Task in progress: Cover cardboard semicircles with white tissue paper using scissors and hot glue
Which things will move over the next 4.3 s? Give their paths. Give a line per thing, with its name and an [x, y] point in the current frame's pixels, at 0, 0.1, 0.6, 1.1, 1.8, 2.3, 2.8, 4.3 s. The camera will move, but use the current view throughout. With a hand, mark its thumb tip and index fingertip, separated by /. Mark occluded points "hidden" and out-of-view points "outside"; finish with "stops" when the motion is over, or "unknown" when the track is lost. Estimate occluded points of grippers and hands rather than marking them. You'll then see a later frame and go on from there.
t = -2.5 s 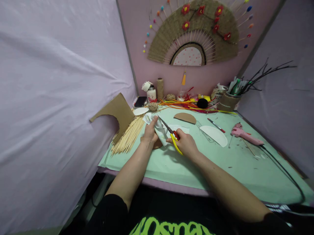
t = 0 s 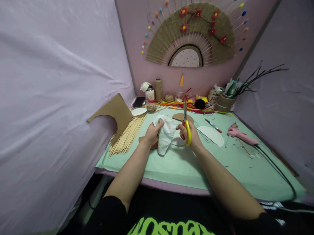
yellow and red scissors: [185, 122] [186, 121] [196, 119] [197, 118] [183, 123] [217, 115] [204, 100] [188, 120]
white tissue sheet: [166, 133] [166, 132] [172, 136] [161, 123] [151, 122] [157, 139] stops
white tissue sheet: [178, 139] [178, 139] [178, 139] [178, 139] [178, 139] [191, 126] [191, 125] [165, 123]
left hand: [166, 121]/[165, 119] [166, 120]/[165, 118] [164, 121]/[170, 123] [148, 114]/[158, 111] [142, 115]/[146, 112] [157, 121]/[144, 110] [188, 126]/[191, 118] [166, 119]/[164, 118]

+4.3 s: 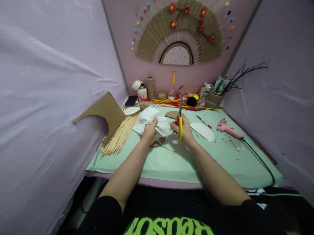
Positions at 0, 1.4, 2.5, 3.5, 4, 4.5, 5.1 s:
yellow and red scissors: [180, 118] [169, 129] stops
white tissue sheet: [156, 121] [145, 120] stops
left hand: [158, 117]/[156, 116] [140, 111]/[141, 109] [140, 111]/[139, 109] [141, 111]/[140, 109] [145, 112]/[144, 110] [145, 112]/[144, 110] [143, 112]/[142, 110]
right hand: [170, 123]/[176, 122] [167, 134]/[172, 136] [168, 134]/[172, 136] [168, 135]/[172, 135] [168, 135]/[171, 135] stops

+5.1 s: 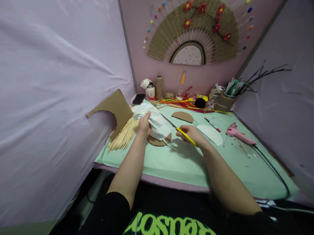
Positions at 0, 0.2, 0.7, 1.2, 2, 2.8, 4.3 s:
left hand: [151, 110]/[150, 108] [154, 111]/[150, 109] [159, 115]/[154, 109] [162, 116]/[156, 108] [159, 114]/[155, 110] [160, 115]/[155, 111] [162, 116]/[156, 109]

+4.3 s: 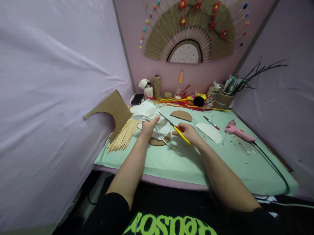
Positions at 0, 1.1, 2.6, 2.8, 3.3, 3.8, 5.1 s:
white tissue sheet: [154, 116] [154, 116] [157, 119] [156, 118] [158, 119] stops

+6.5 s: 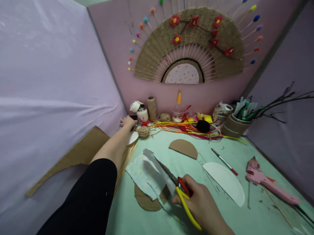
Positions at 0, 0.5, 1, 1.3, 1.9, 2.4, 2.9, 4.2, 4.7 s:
yellow and red scissors: [178, 185] [182, 184] [183, 184] [177, 187] [172, 189] stops
white tissue sheet: [161, 171] [166, 173] [162, 188] [150, 197] [148, 200] [146, 200] [148, 202] [149, 199] [149, 199]
left hand: [139, 121]/[131, 118] [141, 120]/[136, 119] [154, 175]/[160, 163] [156, 174]/[155, 168] [151, 185]/[150, 173] [150, 186]/[150, 175] [154, 192]/[153, 180] [145, 178]/[144, 174] [146, 178]/[144, 174]
right hand: [174, 195]/[186, 194] [178, 196]/[189, 195] [178, 196]/[189, 194] [173, 198]/[184, 197] [170, 200]/[181, 197] [170, 204]/[180, 198] [170, 204]/[180, 196] [170, 198]/[184, 197] [170, 200]/[181, 195]

